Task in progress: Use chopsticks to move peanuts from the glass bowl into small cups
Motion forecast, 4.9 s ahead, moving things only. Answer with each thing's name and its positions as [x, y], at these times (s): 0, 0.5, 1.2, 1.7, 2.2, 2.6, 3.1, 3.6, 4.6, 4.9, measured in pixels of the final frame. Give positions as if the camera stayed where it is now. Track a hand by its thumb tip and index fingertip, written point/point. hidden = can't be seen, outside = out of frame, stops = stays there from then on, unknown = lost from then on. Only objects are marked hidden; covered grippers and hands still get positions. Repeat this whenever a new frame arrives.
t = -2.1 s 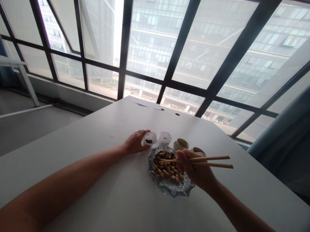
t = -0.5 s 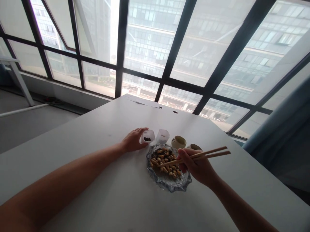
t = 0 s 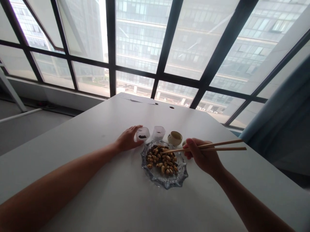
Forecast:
pair of wooden chopsticks: [203, 148] [201, 154] [204, 152] [217, 171] [217, 149] [219, 145] [209, 138] [200, 145] [217, 156] [206, 164]
left hand: [142, 141]/[143, 127] [142, 141]/[143, 126] [142, 141]/[143, 127] [142, 137]/[137, 120] [162, 136]/[163, 123] [157, 136]/[167, 124] [159, 135]/[164, 120] [151, 133]/[148, 124] [145, 138]/[140, 126] [145, 138]/[141, 126]
right hand: [186, 141]/[184, 152] [181, 147]/[185, 158] [201, 141]/[194, 150] [200, 156]/[192, 161] [216, 136]/[204, 143] [215, 132]/[201, 139] [199, 128]/[191, 140] [188, 137]/[185, 149] [196, 145]/[194, 156] [184, 155]/[188, 165]

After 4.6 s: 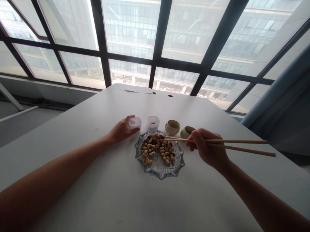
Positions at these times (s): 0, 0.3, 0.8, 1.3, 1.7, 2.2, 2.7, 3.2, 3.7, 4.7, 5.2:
pair of wooden chopsticks: [216, 144] [203, 152] [201, 159] [205, 155] [202, 154] [198, 136] [201, 179] [197, 179] [199, 173] [211, 138] [218, 137]
left hand: [139, 129]/[135, 117] [139, 129]/[135, 117] [139, 129]/[135, 117] [139, 129]/[135, 117] [139, 129]/[135, 117] [139, 129]/[135, 117] [139, 129]/[135, 117] [139, 129]/[135, 117] [138, 130]/[136, 117] [145, 125]/[143, 111] [152, 126]/[159, 112]
right hand: [191, 133]/[190, 144] [179, 145]/[183, 154] [177, 149]/[187, 159] [181, 145]/[184, 153] [179, 144]/[182, 153] [191, 123]/[190, 135] [179, 168]/[179, 166] [175, 171]/[176, 169] [179, 161]/[177, 162] [203, 125]/[193, 135] [210, 124]/[199, 132]

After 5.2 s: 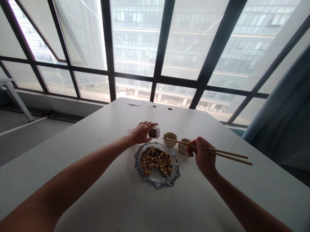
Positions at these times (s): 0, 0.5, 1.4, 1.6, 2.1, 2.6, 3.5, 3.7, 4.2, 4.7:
pair of wooden chopsticks: [206, 150] [185, 139] [187, 154] [192, 147] [193, 151] [196, 159] [199, 142] [199, 142] [208, 151] [198, 189]
small translucent plastic cup: [130, 132] [130, 132] [134, 133] [134, 134] [135, 135] stops
left hand: [152, 138]/[158, 125] [152, 139]/[156, 125] [139, 138]/[135, 129] [139, 139]/[135, 127] [139, 138]/[135, 127] [139, 138]/[135, 127] [139, 139]/[135, 128] [139, 139]/[135, 128] [139, 140]/[136, 128] [139, 141]/[138, 129]
right hand: [198, 137]/[191, 145] [174, 130]/[172, 138] [176, 146]/[179, 160] [178, 141]/[179, 152] [178, 146]/[182, 159] [173, 158]/[188, 169] [189, 133]/[189, 144] [190, 132]/[189, 143] [185, 142]/[190, 156] [171, 177]/[183, 182]

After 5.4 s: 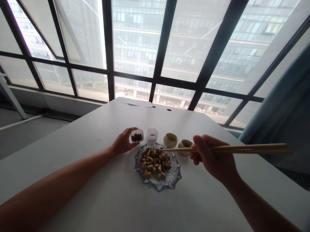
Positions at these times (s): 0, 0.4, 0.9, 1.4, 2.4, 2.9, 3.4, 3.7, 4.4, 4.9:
pair of wooden chopsticks: [220, 150] [196, 160] [169, 139] [166, 145] [186, 148] [190, 149] [180, 155] [185, 154] [193, 152] [202, 138]
right hand: [193, 138]/[194, 154] [170, 144]/[174, 155] [153, 134]/[156, 141] [153, 139]/[156, 148] [171, 143]/[176, 155] [176, 146]/[181, 156] [164, 152]/[170, 162] [172, 149]/[176, 161] [176, 152]/[183, 162] [194, 126]/[192, 138]

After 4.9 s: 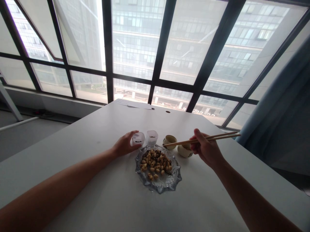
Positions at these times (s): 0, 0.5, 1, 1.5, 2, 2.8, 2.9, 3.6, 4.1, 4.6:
pair of wooden chopsticks: [201, 140] [197, 141] [201, 144] [201, 144] [201, 144] [205, 141] [206, 141] [204, 147] [199, 144] [193, 146]
small translucent plastic cup: [152, 137] [152, 137] [152, 137] [152, 137] [152, 137] [152, 137] [152, 137] [158, 134] [156, 135] [154, 137]
left hand: [140, 145]/[139, 132] [140, 145]/[139, 132] [139, 145]/[140, 133] [139, 144]/[140, 132] [139, 144]/[139, 131] [150, 141]/[148, 125] [153, 141]/[152, 126] [158, 141]/[163, 127] [158, 140]/[159, 126] [146, 136]/[143, 129]
right hand: [194, 129]/[191, 140] [191, 129]/[189, 140] [188, 135]/[186, 145] [188, 135]/[185, 146] [189, 135]/[186, 145] [193, 132]/[189, 143] [195, 131]/[191, 142] [192, 135]/[185, 141] [192, 134]/[183, 146] [182, 138]/[179, 149]

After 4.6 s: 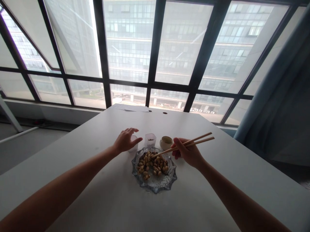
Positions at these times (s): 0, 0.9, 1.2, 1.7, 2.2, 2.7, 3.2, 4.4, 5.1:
pair of wooden chopsticks: [184, 146] [183, 156] [187, 141] [188, 143] [191, 147] [210, 135] [220, 132] [181, 150] [186, 148]
single peanut: hidden hidden [153, 144] [151, 146] [149, 146] [171, 130] [180, 128] hidden hidden
left hand: [142, 139]/[139, 132] [137, 144]/[134, 134] [137, 144]/[134, 134] [137, 147]/[135, 134] [136, 146]/[136, 136] [162, 141]/[159, 129] [166, 151]/[172, 138] [162, 142]/[161, 133] [137, 142]/[132, 133]
right hand: [174, 139]/[172, 149] [164, 157]/[172, 166] [179, 133]/[179, 142] [176, 134]/[176, 145] [174, 139]/[174, 148] [199, 124]/[194, 133] [208, 121]/[203, 131] [170, 148]/[173, 157] [172, 143]/[175, 155]

